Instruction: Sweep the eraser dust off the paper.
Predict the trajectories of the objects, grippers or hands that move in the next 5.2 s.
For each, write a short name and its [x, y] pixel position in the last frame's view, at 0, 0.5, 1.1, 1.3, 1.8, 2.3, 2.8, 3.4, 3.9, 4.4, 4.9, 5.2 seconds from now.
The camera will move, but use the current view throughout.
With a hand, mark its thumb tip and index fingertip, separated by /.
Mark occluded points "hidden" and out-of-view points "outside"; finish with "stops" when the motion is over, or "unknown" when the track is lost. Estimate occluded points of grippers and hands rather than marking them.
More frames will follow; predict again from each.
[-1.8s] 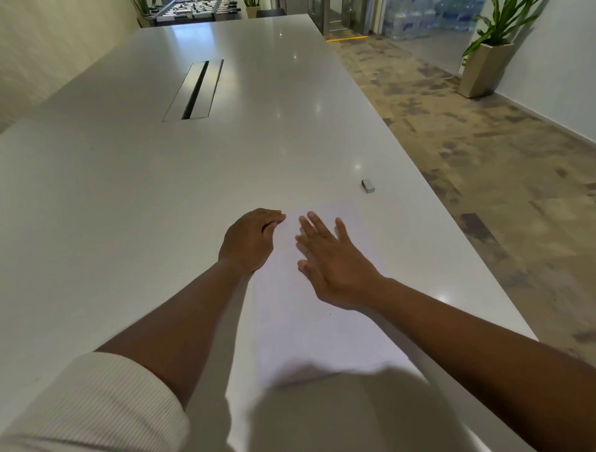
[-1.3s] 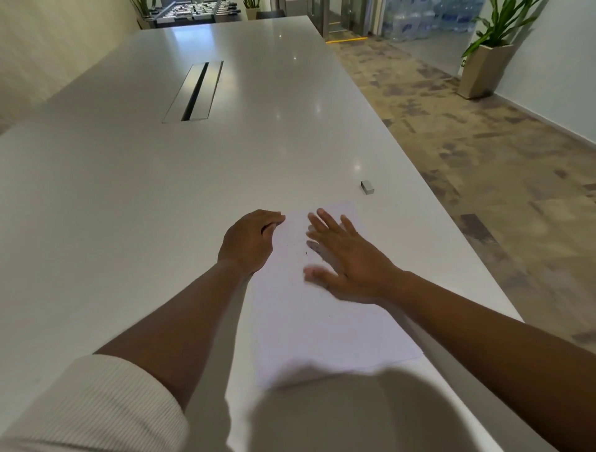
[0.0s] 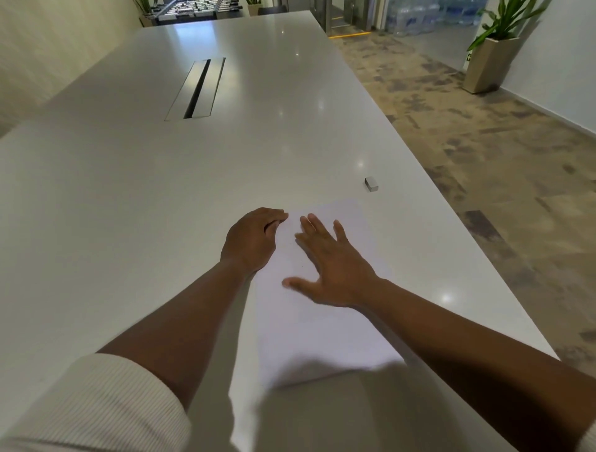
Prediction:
dark eraser dust: [317, 248] [320, 240] [330, 239] [333, 238] [329, 245] [344, 236] [354, 233] [359, 239] stops
left hand: [271, 220]/[285, 214] [272, 219]/[285, 214] [270, 221]/[285, 215] [272, 219]/[285, 214] [272, 220]/[285, 214] [291, 227]/[288, 215] [295, 228]/[288, 215] [296, 228]/[288, 215] [296, 229]/[287, 216] [299, 211]/[268, 209] [292, 198]/[287, 216] [294, 210]/[296, 220]
right hand: [288, 272]/[301, 229] [274, 299]/[273, 264] [290, 253]/[325, 222] [271, 267]/[289, 232] [266, 271]/[283, 235] [273, 272]/[295, 233] [285, 268]/[312, 231] [276, 289]/[289, 249] [314, 257]/[334, 226] [306, 268]/[315, 239] [308, 266]/[318, 237] [309, 265]/[320, 237]

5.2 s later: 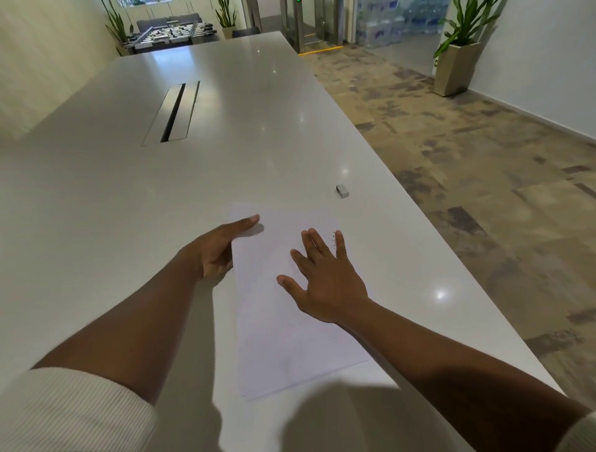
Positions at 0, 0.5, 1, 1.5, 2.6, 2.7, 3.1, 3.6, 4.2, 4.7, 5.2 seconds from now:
stack of white paper: [302, 294] [303, 291] [304, 292] [304, 293] [292, 300] stops
dark eraser dust: [333, 240] [333, 240] [340, 240] hidden hidden [366, 239] [363, 243] [366, 239] [368, 238] [366, 240] [357, 240]
left hand: [264, 222]/[270, 232] [263, 246]/[258, 252] [263, 250]/[251, 252] [265, 252]/[252, 258] [250, 259]/[240, 263] [250, 259]/[240, 262] [251, 260]/[240, 265] stops
right hand: [283, 273]/[294, 246] [284, 272]/[295, 243] [290, 276]/[309, 242] [305, 267]/[330, 237] [325, 248]/[362, 227] [312, 251]/[343, 221] [310, 256]/[335, 232] [306, 265]/[336, 240] [315, 254]/[342, 231] [322, 273]/[333, 239] [354, 250]/[365, 220]

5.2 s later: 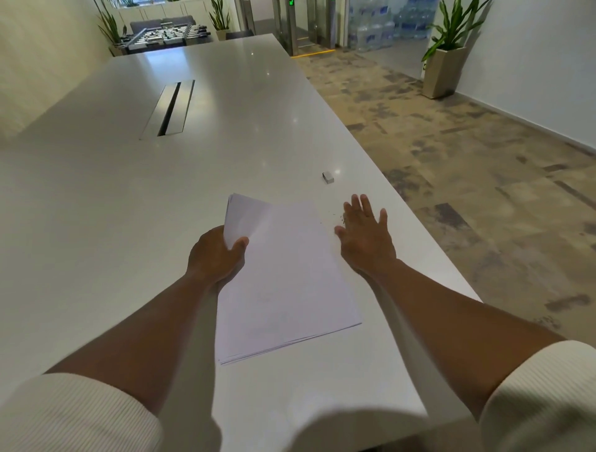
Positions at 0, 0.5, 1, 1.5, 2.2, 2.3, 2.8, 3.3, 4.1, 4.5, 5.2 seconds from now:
left hand: [241, 238]/[234, 244] [241, 237]/[234, 243] [238, 239]/[231, 244] [240, 239]/[232, 244] [234, 236]/[228, 242] [235, 236]/[229, 243] [237, 234]/[228, 229] [230, 233]/[218, 225] [224, 228]/[200, 215] [279, 208]/[276, 193] [309, 210]/[307, 197]
right hand: [336, 226]/[346, 201] [295, 247]/[311, 222] [306, 237]/[324, 221] [306, 236]/[336, 211] [340, 218]/[346, 212] [344, 218]/[344, 212] [320, 224]/[324, 221] [315, 224]/[322, 221] [312, 224]/[320, 220] [313, 230]/[319, 217] [328, 211]/[355, 202]

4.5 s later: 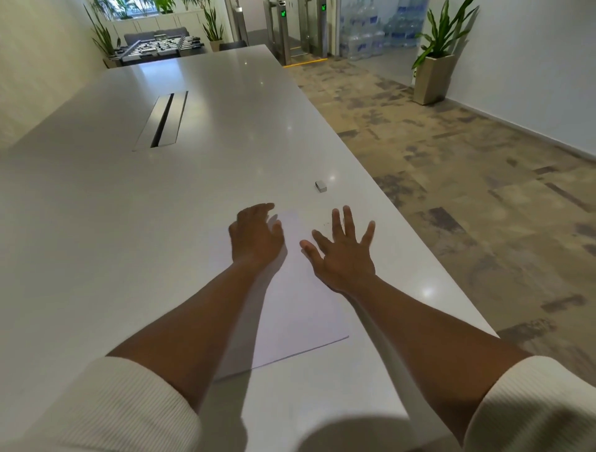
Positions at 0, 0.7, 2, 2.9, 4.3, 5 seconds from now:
left hand: [273, 219]/[269, 203] [303, 219]/[301, 206] stops
right hand: [307, 241]/[313, 227] [321, 221]/[349, 211] [349, 219]/[362, 207] [341, 227]/[357, 209] [360, 219]/[364, 207] [323, 229]/[338, 213]

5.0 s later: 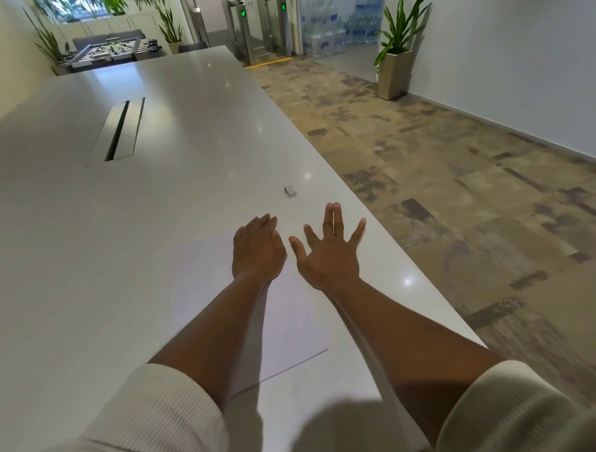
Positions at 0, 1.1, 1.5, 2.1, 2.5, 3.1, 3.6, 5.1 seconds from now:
dark eraser dust: hidden hidden hidden hidden [336, 236] [338, 234] [341, 233] [347, 231]
right hand: [294, 237]/[309, 218] [307, 225]/[343, 214] [310, 227]/[349, 217] [292, 235]/[310, 219] [307, 236]/[326, 218] [303, 250]/[312, 229] [336, 232]/[353, 213] [334, 230]/[353, 213]

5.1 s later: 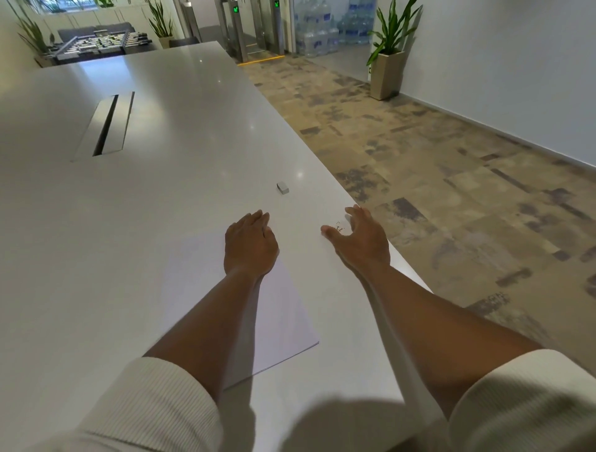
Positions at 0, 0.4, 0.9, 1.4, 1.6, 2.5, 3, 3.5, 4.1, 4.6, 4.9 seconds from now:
right hand: [327, 226]/[345, 210] [329, 222]/[354, 206] [344, 220]/[353, 211] [308, 239]/[318, 218] [315, 232]/[339, 214] [316, 227]/[344, 213] [315, 228]/[337, 211] [316, 229]/[333, 216] [315, 238]/[322, 219] [341, 222]/[360, 213] [332, 225]/[351, 222]

